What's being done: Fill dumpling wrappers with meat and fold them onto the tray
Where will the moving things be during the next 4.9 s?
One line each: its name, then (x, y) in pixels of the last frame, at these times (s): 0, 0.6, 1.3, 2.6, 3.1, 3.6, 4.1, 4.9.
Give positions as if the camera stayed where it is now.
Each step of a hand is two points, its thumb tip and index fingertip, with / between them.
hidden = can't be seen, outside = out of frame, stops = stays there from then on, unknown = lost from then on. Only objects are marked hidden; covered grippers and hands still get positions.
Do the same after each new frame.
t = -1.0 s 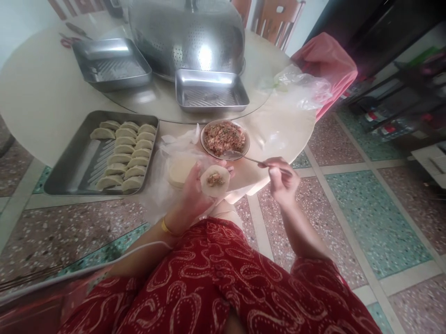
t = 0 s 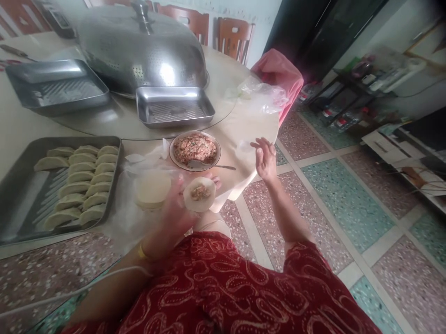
round dumpling wrapper with meat filling: (199, 194) (203, 195) (197, 189) (202, 188) (201, 188) (206, 186) (205, 184) (197, 179)
left hand: (183, 175)/(209, 175) (183, 173)/(214, 173) (173, 168)/(205, 165) (181, 169)/(211, 165) (179, 171)/(206, 165) (184, 168)/(210, 165) (181, 165)/(209, 163) (165, 163)/(199, 156)
right hand: (257, 150)/(250, 144) (264, 160)/(246, 144) (230, 205)/(216, 181) (208, 192)/(187, 169) (210, 196)/(183, 179) (247, 145)/(240, 146) (234, 185)/(214, 161) (200, 229)/(187, 196)

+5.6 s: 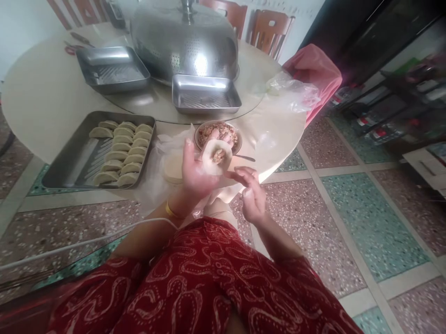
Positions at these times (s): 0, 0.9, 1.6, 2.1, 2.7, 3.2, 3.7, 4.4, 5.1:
round dumpling wrapper with meat filling: (217, 157) (219, 157) (220, 156) (217, 156) (219, 155) (218, 157) (217, 155) (224, 158) (226, 163)
left hand: (187, 138)/(218, 131) (189, 136)/(222, 132) (191, 131)/(223, 129) (192, 133)/(221, 134) (193, 132)/(223, 132) (193, 136)/(223, 135) (190, 132)/(223, 130) (198, 132)/(230, 133) (204, 137)/(235, 139)
right hand: (243, 191)/(232, 170) (221, 202)/(211, 186) (275, 146)/(275, 131) (270, 139)/(264, 132) (278, 156)/(273, 132) (229, 202)/(219, 173) (240, 196)/(239, 170) (249, 184)/(245, 161) (255, 181)/(260, 158)

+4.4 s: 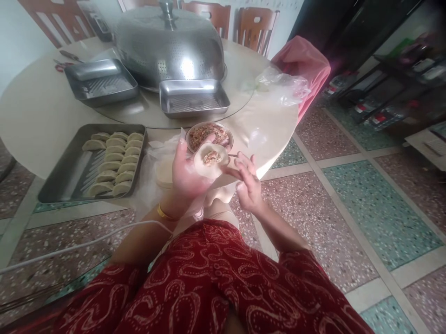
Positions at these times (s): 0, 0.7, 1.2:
round dumpling wrapper with meat filling: (211, 160) (214, 165) (218, 168)
left hand: (183, 137)/(215, 134) (189, 141)/(221, 140) (192, 140)/(223, 141)
right hand: (238, 183)/(232, 161) (244, 180)/(245, 157) (229, 178)/(233, 162)

